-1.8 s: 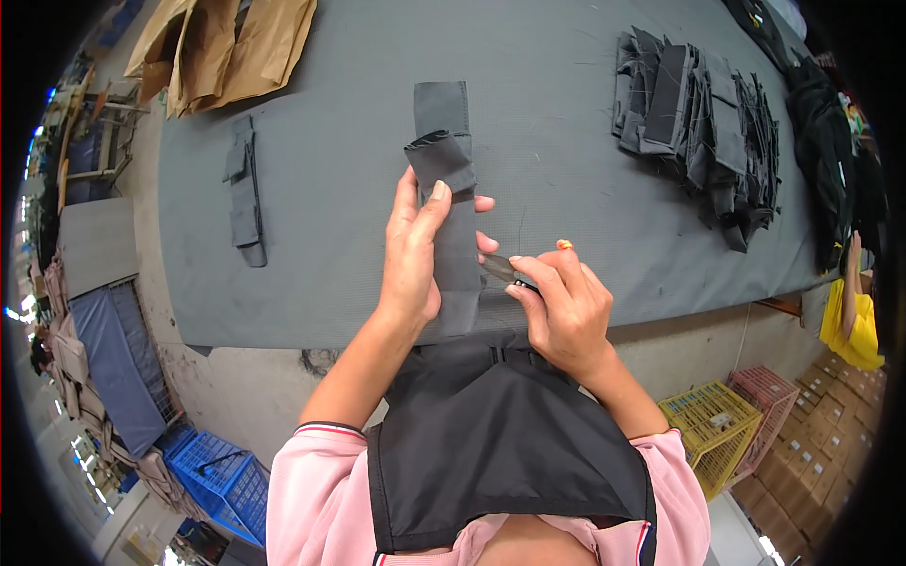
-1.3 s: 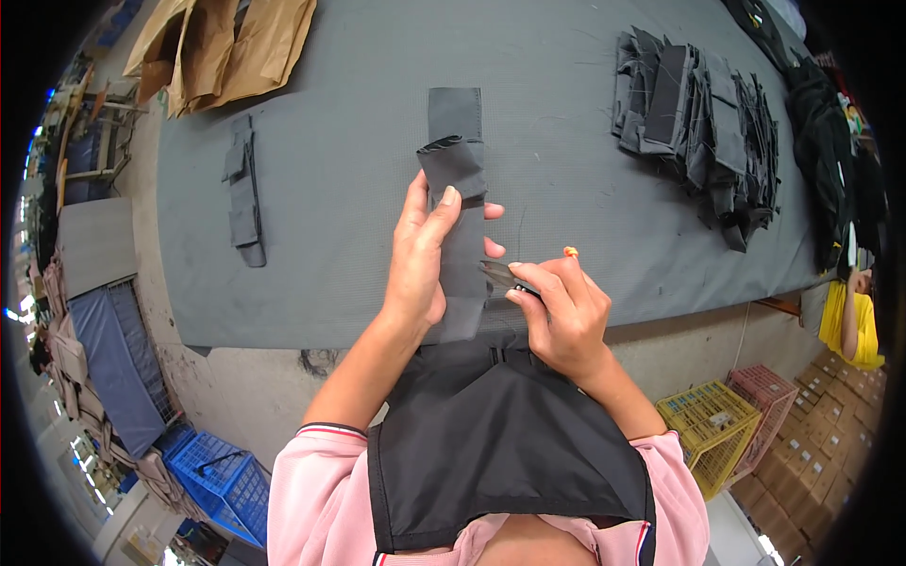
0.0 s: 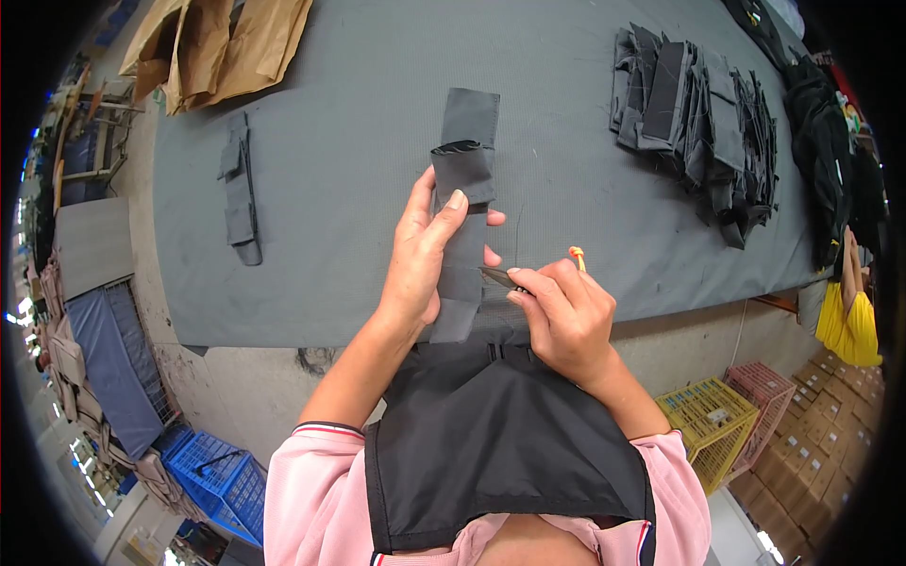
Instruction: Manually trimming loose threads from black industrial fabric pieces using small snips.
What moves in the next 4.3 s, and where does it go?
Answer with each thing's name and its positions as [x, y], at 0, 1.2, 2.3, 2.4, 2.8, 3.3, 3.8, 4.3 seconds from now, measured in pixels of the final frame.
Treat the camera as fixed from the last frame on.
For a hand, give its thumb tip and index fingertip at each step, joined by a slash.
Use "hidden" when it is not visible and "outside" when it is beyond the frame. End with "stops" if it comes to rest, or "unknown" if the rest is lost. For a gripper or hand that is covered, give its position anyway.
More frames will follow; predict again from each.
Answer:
dark gray fabric strip with loops: [464, 212] [468, 222] [474, 226] [471, 226] [473, 223] [490, 238] [490, 264] [462, 280]
black thread snips with orange cord: [512, 284] [514, 302] [506, 297] [500, 295] [480, 293] [527, 247] [546, 178] [517, 187]
left hand: [460, 186]/[468, 177] [467, 203]/[466, 186] [466, 206]/[470, 187] [462, 206]/[468, 187] [462, 203]/[469, 180] [490, 268]/[464, 197] [489, 267]/[460, 228] [487, 266]/[468, 234]
right hand: [518, 295]/[522, 272] [506, 309]/[516, 286] [510, 305]/[516, 286] [502, 304]/[510, 286] [485, 302]/[495, 285] [512, 247]/[502, 208] [514, 179]/[515, 198] [493, 205]/[503, 186]

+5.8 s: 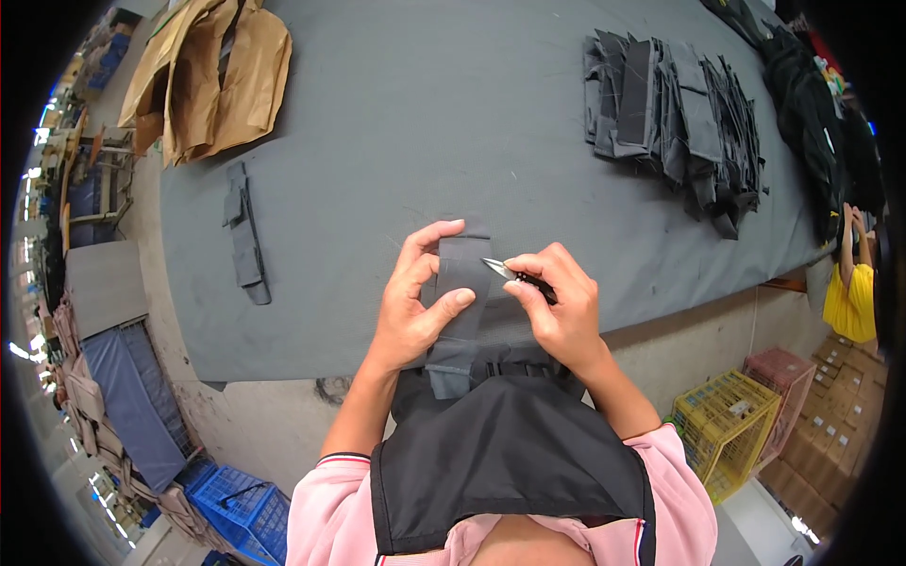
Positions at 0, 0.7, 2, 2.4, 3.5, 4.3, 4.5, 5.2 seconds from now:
dark gray fabric strip with loops: [462, 300] [446, 296] [468, 257] [471, 255] [464, 254] [473, 251] stops
black thread snips with orange cord: [518, 277] [519, 325] [517, 291] [474, 262] [496, 257] [546, 248] [545, 264] [530, 268]
left hand: [473, 295]/[466, 272] [451, 248]/[443, 257] [457, 276]/[471, 221] [462, 273]/[475, 212] [471, 266]/[473, 253] [477, 248]/[479, 243] [477, 251]/[479, 246] [483, 255]/[484, 251]
right hand: [512, 283]/[518, 267] [486, 344]/[495, 304] [495, 309]/[494, 317] [481, 271]/[477, 256] [489, 271]/[495, 254] [526, 253]/[541, 231] [535, 271]/[550, 246] [526, 274]/[533, 253]

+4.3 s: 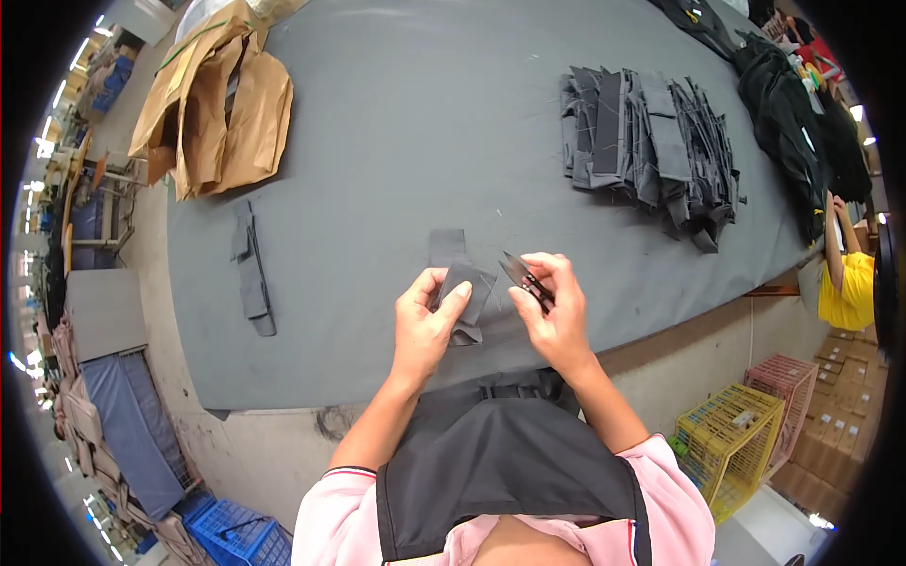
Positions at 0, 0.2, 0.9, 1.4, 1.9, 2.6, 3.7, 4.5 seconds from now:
dark gray fabric strip with loops: [462, 286] [461, 290] [462, 292] [463, 292] [464, 294] [460, 302] [458, 303] [470, 307]
black thread snips with orange cord: [528, 280] [527, 295] [514, 299] [494, 292] [536, 304] [537, 303] [504, 321] [526, 328]
left hand: [465, 283]/[466, 279] [465, 286]/[467, 281] [470, 290]/[471, 286] [481, 295]/[478, 291] [458, 276]/[447, 307] [459, 277]/[468, 281] [455, 279]/[467, 281] [464, 282]/[446, 311]
right hand: [510, 285]/[523, 265] [518, 302]/[531, 278] [510, 305]/[515, 285] [494, 300]/[499, 279] [508, 312]/[514, 272] [505, 294]/[507, 288] [499, 326]/[508, 310] [521, 334]/[523, 319]

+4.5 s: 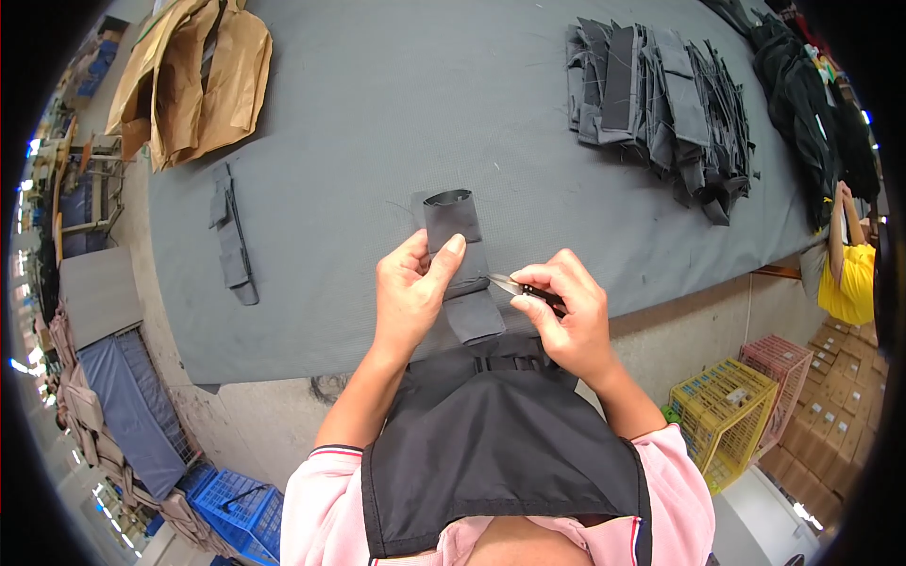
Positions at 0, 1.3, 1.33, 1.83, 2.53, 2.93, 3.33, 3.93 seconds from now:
black thread snips with orange cord: [525, 290] [505, 289] [502, 291] [499, 299] [492, 297] [501, 296] [511, 285] [547, 256]
left hand: [457, 239]/[437, 270] [462, 247]/[467, 261] [462, 247]/[468, 260] [463, 239]/[467, 255] [465, 242]/[470, 258] [467, 243]/[471, 259] [460, 238]/[461, 259] [406, 226]/[426, 233]
right hand: [520, 297]/[522, 280] [505, 296]/[508, 280] [504, 297]/[507, 282] [501, 306]/[508, 293] [493, 306]/[500, 290] [500, 305]/[508, 288] [508, 288]/[515, 276] [522, 242]/[512, 245]

